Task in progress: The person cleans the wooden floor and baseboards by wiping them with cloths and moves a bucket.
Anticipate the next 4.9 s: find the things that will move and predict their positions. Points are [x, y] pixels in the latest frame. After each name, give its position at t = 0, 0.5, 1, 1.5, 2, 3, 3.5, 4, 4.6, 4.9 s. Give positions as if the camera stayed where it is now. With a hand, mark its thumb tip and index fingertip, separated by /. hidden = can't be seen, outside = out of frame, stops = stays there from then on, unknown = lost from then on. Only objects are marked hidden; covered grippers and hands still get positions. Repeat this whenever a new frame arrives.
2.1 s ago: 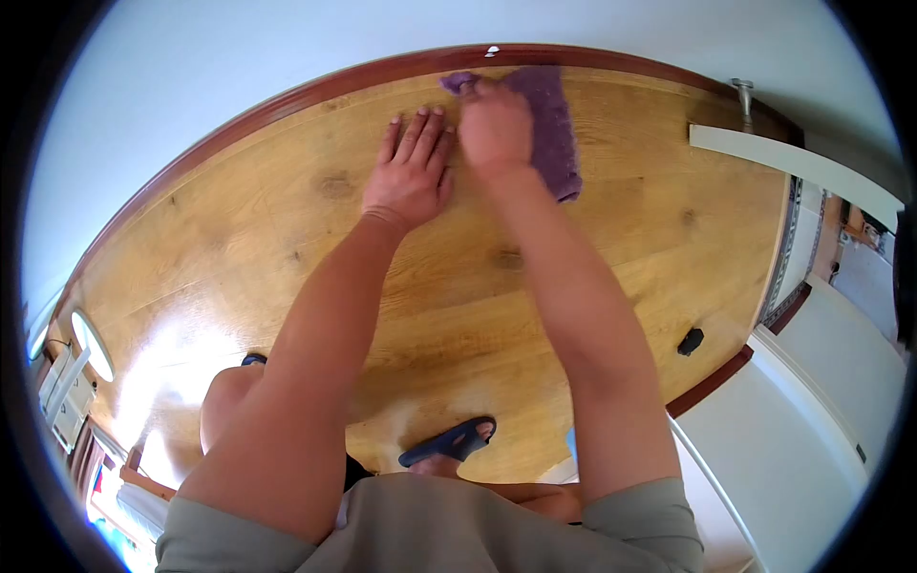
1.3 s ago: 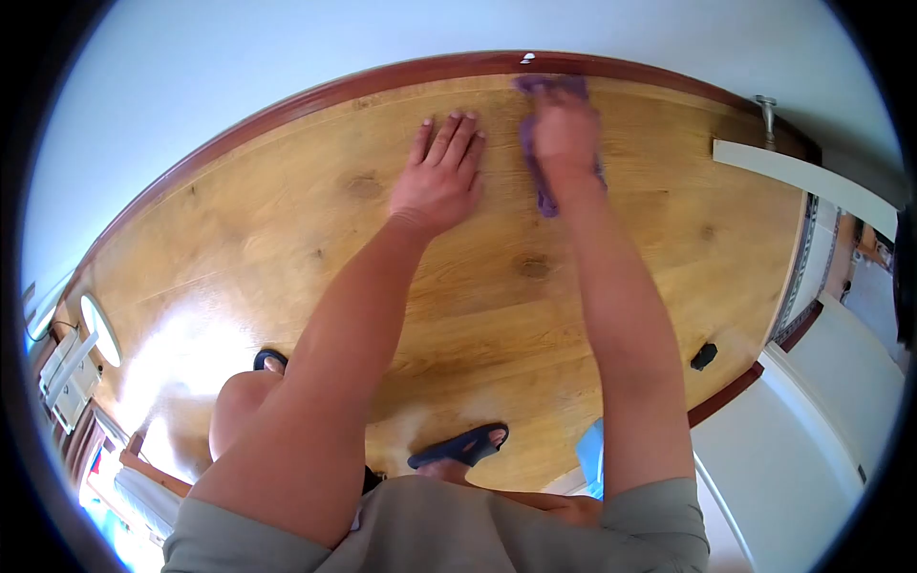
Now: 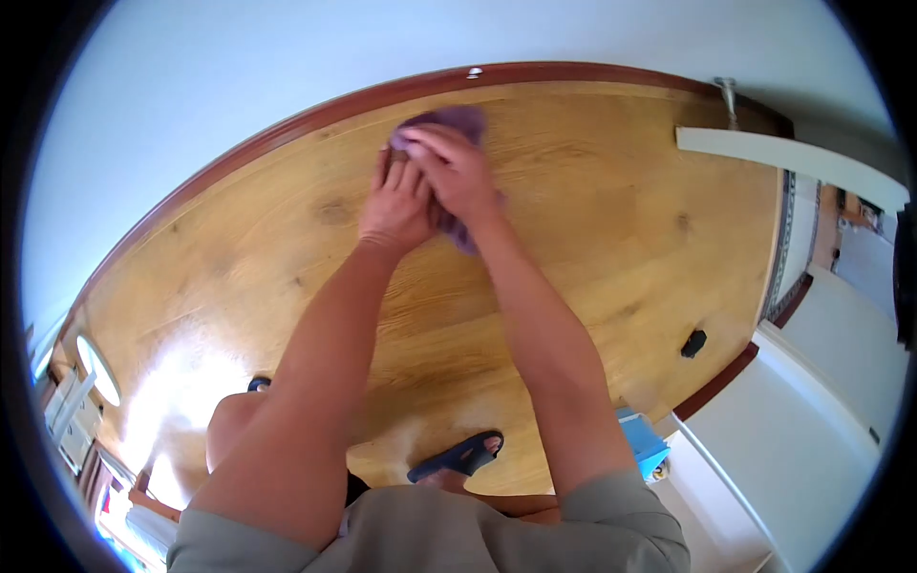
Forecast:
purple and gray cleaning cloth: [453, 150] [531, 144] [572, 117] [575, 138] [539, 141] [569, 134] [367, 122] [329, 145] [458, 178] [495, 146]
right hand: [420, 147]/[411, 134] [522, 117]/[521, 98] [559, 104]/[563, 97] [608, 99]/[607, 98] [568, 111]/[567, 98] [560, 122]/[566, 116] [388, 90]/[394, 94] [356, 115]/[364, 109] [463, 147]/[447, 127] [480, 114]/[466, 111]

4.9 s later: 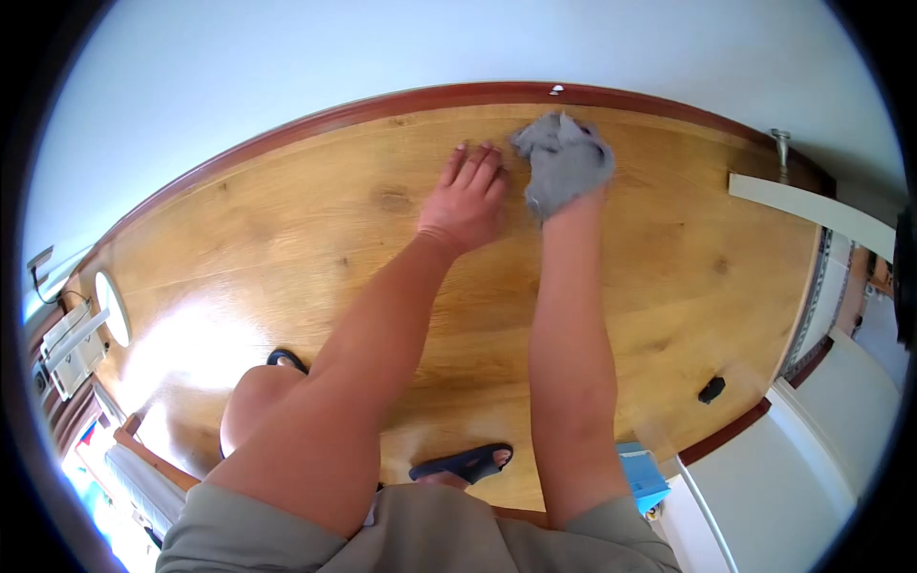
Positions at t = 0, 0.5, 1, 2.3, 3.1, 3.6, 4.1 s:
purple and gray cleaning cloth: [565, 165] [313, 138] [453, 108] [632, 112] [469, 179] [475, 161] [291, 145]
left hand: [498, 201]/[502, 168] [498, 201]/[505, 172] [508, 209]/[508, 164] [496, 201]/[501, 170] [497, 238]/[502, 199] [446, 219]/[471, 200] [285, 183]/[295, 160]
right hand: [555, 130]/[541, 126] [346, 108]/[337, 109] [481, 85]/[470, 82] [636, 97]/[631, 89] [519, 311]/[546, 292] [522, 302]/[549, 283] [525, 305]/[550, 285]

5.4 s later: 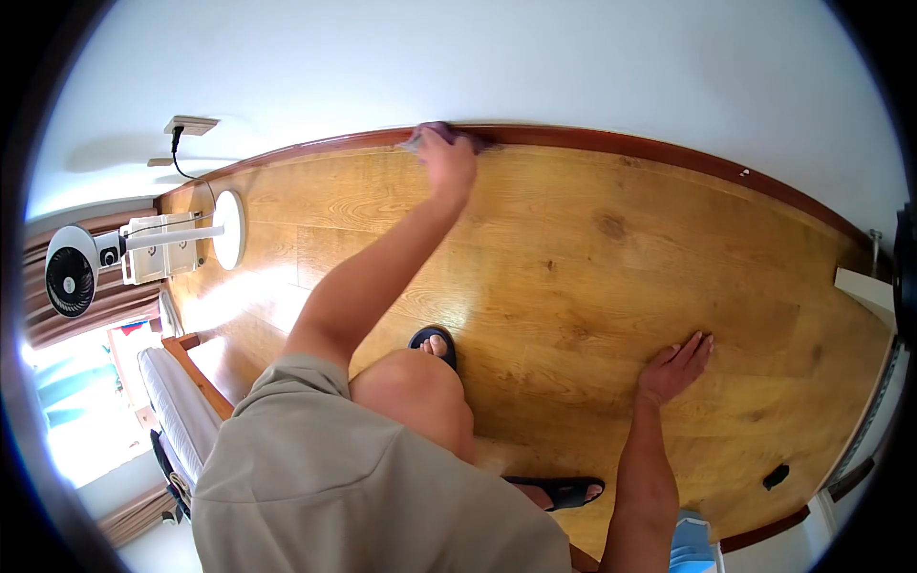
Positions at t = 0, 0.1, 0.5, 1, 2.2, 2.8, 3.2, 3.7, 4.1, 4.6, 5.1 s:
purple and gray cleaning cloth: [444, 136] [483, 138] [672, 161] [475, 170] [754, 288] [751, 310] [745, 294] [735, 318] [720, 337] [689, 322] [726, 261]
left hand: [460, 140]/[440, 131] [496, 142]/[475, 133] [673, 164]/[679, 163] [461, 186]/[456, 168] [748, 328]/[758, 321] [669, 228]/[679, 200] [666, 223]/[678, 201] stops
right hand: [678, 346]/[702, 331] [679, 345]/[701, 331] [680, 346]/[701, 331] [681, 346]/[702, 331] [677, 348]/[700, 335] [680, 347]/[702, 337] [759, 295]/[772, 299] [750, 331]/[751, 320] [753, 343]/[750, 327] [703, 316]/[726, 302] [695, 257]/[709, 232]

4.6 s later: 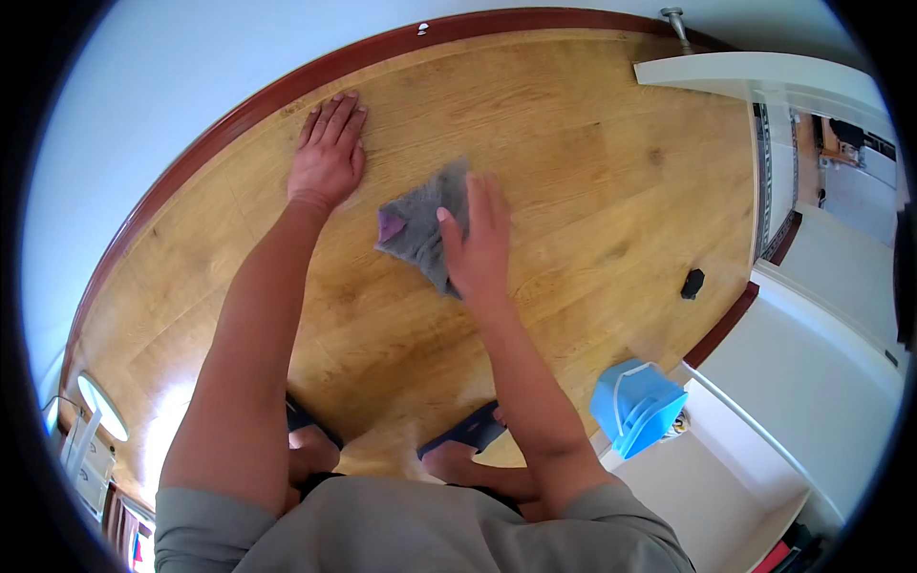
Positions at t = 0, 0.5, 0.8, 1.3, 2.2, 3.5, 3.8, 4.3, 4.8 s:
purple and gray cleaning cloth: [427, 228] [457, 130] [609, 97] [458, 137] [568, 64] [560, 62] [450, 86] [434, 88] [568, 53]
right hand: [448, 209]/[470, 176] [412, 150]/[416, 114] [585, 90]/[602, 75] [407, 147]/[413, 114] [539, 51]/[552, 37] [533, 53]/[546, 39] [403, 93]/[413, 66] [388, 105]/[394, 79] [547, 55]/[556, 40]

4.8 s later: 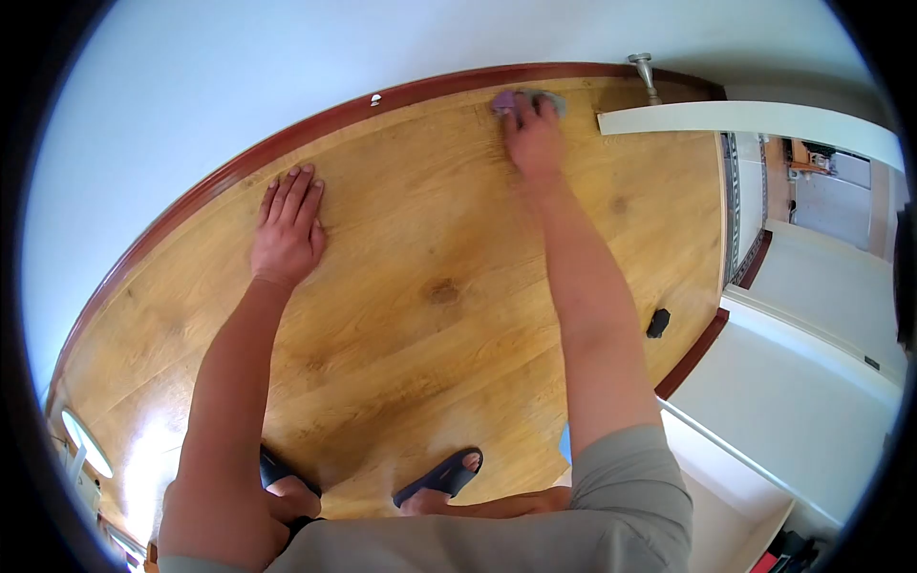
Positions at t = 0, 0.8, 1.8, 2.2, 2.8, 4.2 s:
purple and gray cleaning cloth: [529, 112] [558, 125] [470, 127] [551, 117] [364, 308] [447, 235]
left hand: [311, 220]/[316, 181] [311, 221]/[316, 181] [312, 221]/[317, 181] [313, 220]/[317, 182] [311, 220]/[316, 181] [325, 256]/[325, 181]
right hand: [507, 114]/[517, 96] [553, 106]/[566, 96] [427, 138]/[424, 113] [517, 104]/[528, 85] [333, 350]/[327, 324] [427, 249]/[442, 226]

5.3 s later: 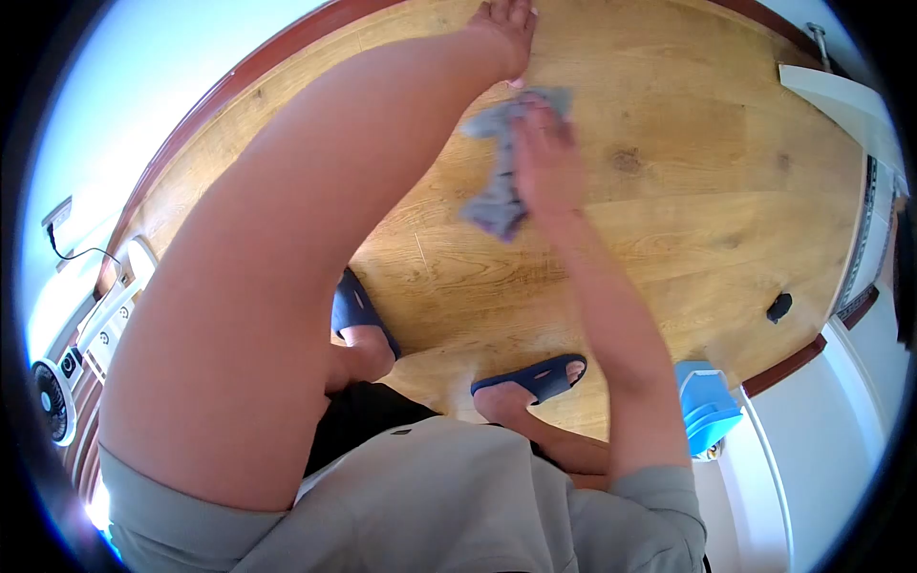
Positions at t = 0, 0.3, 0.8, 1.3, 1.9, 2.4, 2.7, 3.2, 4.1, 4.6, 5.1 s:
purple and gray cleaning cloth: [510, 155] [704, 184] [476, 220] [573, 153] [440, 230] [617, 186] [605, 179] [591, 192] [517, 220] [737, 206] [746, 200]
left hand: [514, 75]/[529, 5] [516, 75]/[530, 6] [509, 70]/[522, 7] [511, 75]/[528, 7] [506, 69]/[532, 4] [504, 76]/[529, 6] [505, 73]/[525, 6] [503, 77]/[528, 7] [495, 72]/[529, 4] [538, 111]/[532, 71] [538, 113]/[533, 71]
right hand: [528, 142]/[524, 116] [731, 169]/[739, 157] [462, 261]/[463, 229] [568, 154]/[570, 121] [434, 269]/[430, 235] [616, 205]/[617, 174] [578, 201]/[595, 172] [590, 215]/[588, 188] [510, 253]/[503, 229] [724, 209]/[738, 199] [734, 210]/[745, 196]

